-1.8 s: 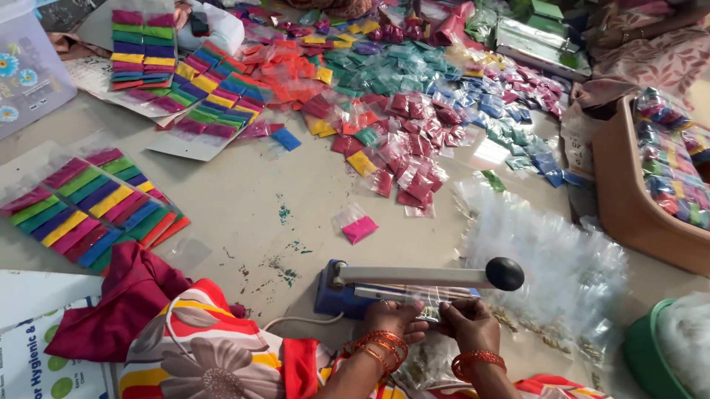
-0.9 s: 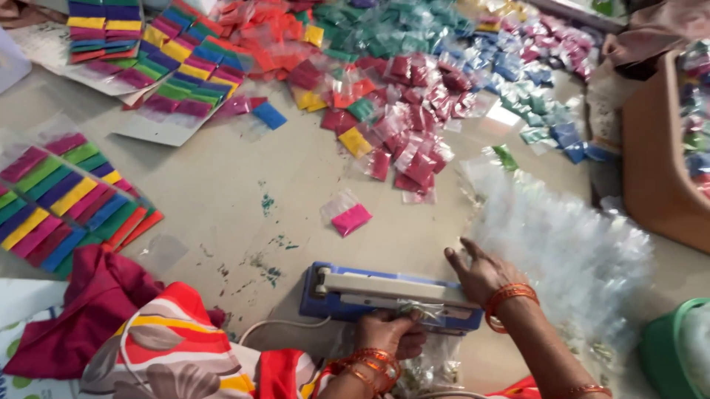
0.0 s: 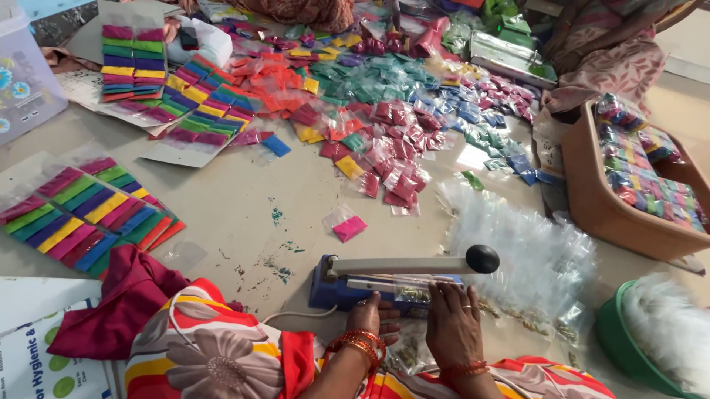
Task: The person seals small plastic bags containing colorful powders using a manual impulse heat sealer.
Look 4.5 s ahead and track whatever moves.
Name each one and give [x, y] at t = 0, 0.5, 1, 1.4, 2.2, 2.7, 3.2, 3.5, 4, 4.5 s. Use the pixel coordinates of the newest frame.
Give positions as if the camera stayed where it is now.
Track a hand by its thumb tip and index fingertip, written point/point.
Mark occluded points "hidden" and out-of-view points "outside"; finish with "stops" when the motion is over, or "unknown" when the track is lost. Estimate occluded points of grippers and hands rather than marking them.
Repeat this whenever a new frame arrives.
heat sealer lever with black knob: [410, 266] [410, 266] [410, 266] [410, 266] [410, 266] [410, 266] [410, 266] [410, 266] [410, 266] [395, 267]
small clear bag of cardamom: [415, 292] [406, 287] [417, 296] [413, 284] [404, 329] hidden hidden hidden hidden hidden
small clear bag of cardamom: hidden hidden hidden hidden hidden [500, 292] [412, 302] [405, 310] [408, 289] [402, 286]
left hand: [374, 293]/[389, 305] [370, 288]/[391, 302] [404, 285]/[407, 296] [411, 289]/[411, 295] [395, 318]/[385, 316] [414, 331]/[407, 314] [421, 307]/[421, 305] [395, 297]/[395, 307] [406, 295]/[404, 303] [399, 293]/[400, 299]
right hand: [433, 307]/[433, 281] [415, 302]/[416, 280] [415, 277]/[445, 261] [433, 290]/[436, 284] [505, 287]/[506, 283] [493, 303]/[496, 297] [431, 308]/[431, 307] [422, 305]/[424, 311] [512, 240]/[507, 244] [432, 242]/[444, 235]

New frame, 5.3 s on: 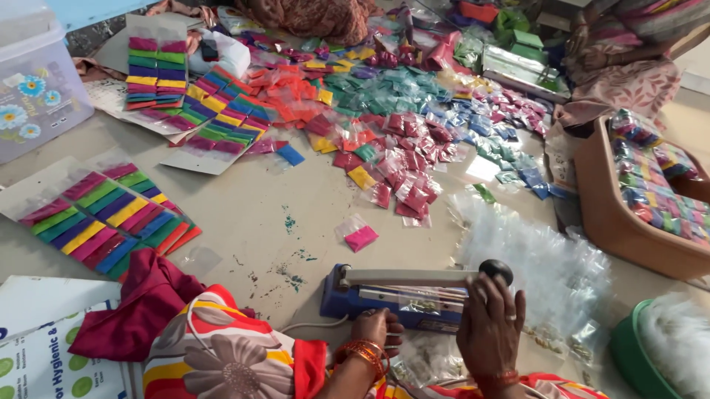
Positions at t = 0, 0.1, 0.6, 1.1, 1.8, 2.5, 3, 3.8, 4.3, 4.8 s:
small clear bag of cardamom: [419, 301] [419, 301] [423, 292] [417, 292] [402, 339] hidden hidden hidden hidden hidden
small clear bag of cardamom: hidden hidden hidden hidden [523, 313] [415, 326] [416, 305] [419, 299] stops
left hand: [386, 310]/[394, 320] [387, 308]/[397, 318] [378, 292]/[399, 313] [408, 282]/[408, 298] [389, 327]/[379, 319] [404, 313]/[401, 323] [414, 311]/[412, 319] [400, 318]/[401, 314] [387, 318]/[390, 317] [380, 300]/[394, 318]
right hand: [467, 305]/[470, 279] [452, 317]/[448, 293] [418, 309]/[418, 290] [498, 308]/[520, 288] [544, 323]/[534, 310] [429, 321]/[432, 329] [535, 246]/[525, 255] [447, 248]/[461, 245] [461, 308]/[468, 283] [402, 314]/[405, 289]

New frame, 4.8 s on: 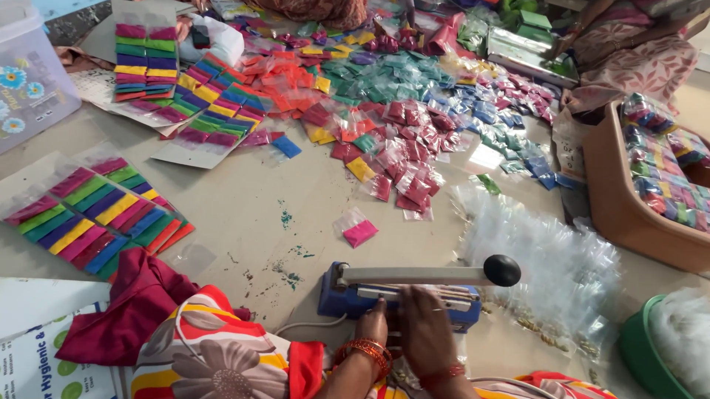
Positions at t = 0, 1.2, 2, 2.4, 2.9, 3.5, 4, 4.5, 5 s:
heat sealer lever with black knob: [427, 275] [427, 275] [427, 275] [427, 275] [427, 275] [403, 270] [408, 280] [424, 274] [424, 274]
small clear bag of cardamom: [413, 297] [418, 305] [422, 340] hidden hidden hidden hidden hidden hidden
small clear bag of cardamom: hidden hidden hidden [418, 325] [421, 306] [421, 289] [417, 298] [426, 300] [422, 293]
left hand: [379, 297]/[393, 315] [406, 299]/[405, 308] [429, 329]/[420, 308] [413, 312]/[413, 313] [410, 304]/[408, 313] [409, 293]/[411, 298] [394, 300]/[399, 301] [377, 300]/[386, 311] [377, 297]/[394, 310]
right hand: [400, 314]/[404, 288] [435, 298]/[436, 296] [503, 315]/[510, 311] [427, 318]/[439, 307] [440, 299]/[443, 307] [443, 244]/[458, 239] [444, 247]/[460, 249] [444, 314]/[452, 287] [401, 312]/[408, 287]

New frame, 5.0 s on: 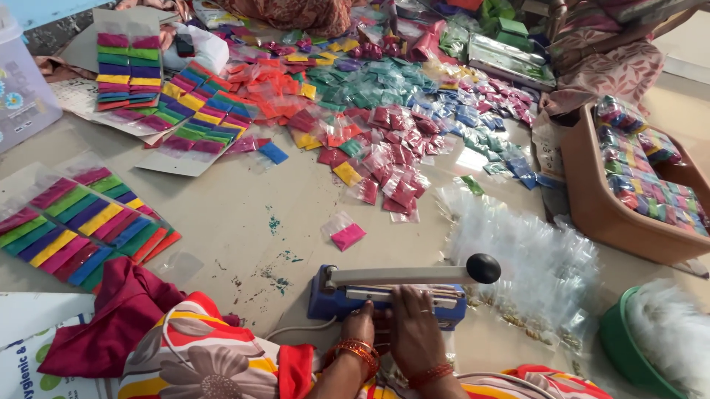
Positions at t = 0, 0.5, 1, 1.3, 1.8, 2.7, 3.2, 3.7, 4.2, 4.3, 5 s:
small clear bag of cardamom: [412, 295] [409, 294] [413, 303] [402, 330] [413, 347] hidden hidden hidden hidden hidden hidden
small clear bag of cardamom: hidden hidden hidden hidden hidden [401, 323] [406, 304] stops
left hand: [367, 300]/[385, 313] [372, 299]/[381, 316] [404, 302]/[405, 307] [389, 333]/[384, 333] [407, 347]/[399, 340] [391, 307]/[387, 317] [403, 311]/[398, 317] [403, 305]/[403, 311] [385, 313]/[389, 336] [381, 318]/[386, 337] [375, 308]/[388, 319]
right hand: [391, 314]/[397, 290] [384, 314]/[385, 293] [434, 286]/[443, 280] [475, 299]/[473, 296] [472, 291]/[487, 276] [416, 317]/[420, 323] [478, 293]/[474, 301] [435, 250]/[448, 238] [436, 242]/[452, 238] [442, 244]/[460, 237] [407, 318]/[417, 291]

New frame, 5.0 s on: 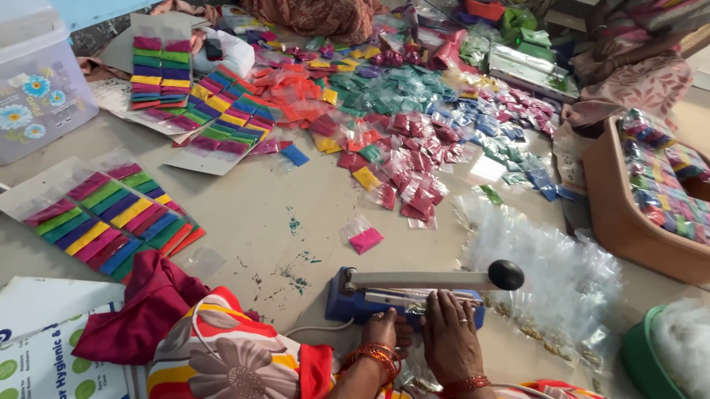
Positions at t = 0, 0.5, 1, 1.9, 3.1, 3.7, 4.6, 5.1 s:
heat sealer lever with black knob: [433, 280] [433, 280] [433, 280] [433, 280] [433, 280] [433, 280] [418, 273] [418, 288]
small clear bag of cardamom: [419, 304] [422, 302] [412, 304] [414, 325] hidden hidden hidden hidden
small clear bag of cardamom: hidden hidden hidden hidden [426, 324] [427, 317] [419, 304] [419, 304]
left hand: [391, 308]/[403, 319] [384, 300]/[405, 317] [375, 299]/[400, 316] [409, 320]/[406, 329] [429, 314]/[426, 315] [416, 311]/[414, 319] [412, 321]/[411, 324] [398, 342]/[398, 351]
right hand: [425, 318]/[435, 292] [430, 311]/[434, 292] [426, 295]/[437, 279] [565, 329]/[567, 323] [447, 317]/[449, 307] [441, 309]/[446, 317] [452, 250]/[464, 243] [453, 264]/[468, 260]

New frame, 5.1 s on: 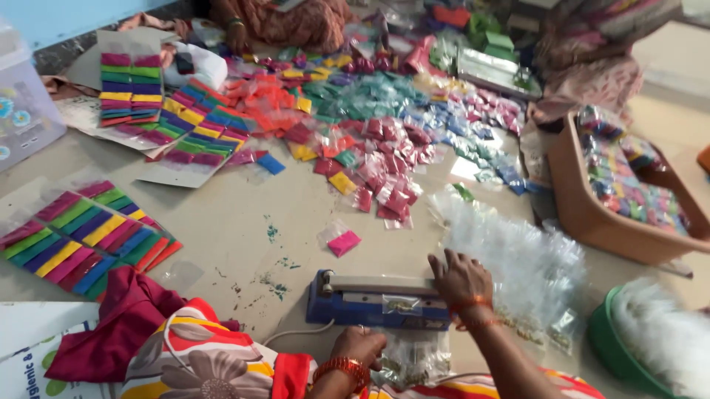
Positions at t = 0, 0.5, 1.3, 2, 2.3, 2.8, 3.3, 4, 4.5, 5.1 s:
heat sealer lever with black knob: [397, 285] [408, 267] [408, 267] [408, 267] [408, 267] [408, 267] [408, 267] [408, 267] [408, 267] [394, 258]
small clear bag of cardamom: [402, 303] [405, 303] [405, 304] [406, 305] [411, 299] [409, 321] hidden hidden hidden hidden
small clear bag of cardamom: hidden hidden hidden hidden hidden hidden [423, 318] [406, 303] [412, 297] [399, 291]
left hand: [381, 340]/[381, 349] [384, 309]/[393, 319] [370, 289]/[390, 312] [394, 296]/[394, 304] [398, 301]/[399, 307] [397, 306]/[396, 310] [426, 337]/[427, 331] [400, 300]/[400, 312] [399, 297]/[398, 304] [396, 296]/[398, 301]
right hand: [432, 261]/[447, 256] [414, 311]/[419, 288] [399, 291]/[420, 270] [414, 288]/[420, 285] [489, 304]/[490, 295] [540, 325]/[540, 317] [431, 322]/[431, 317] [423, 300]/[426, 307] [436, 288]/[436, 294] [435, 243]/[447, 230]

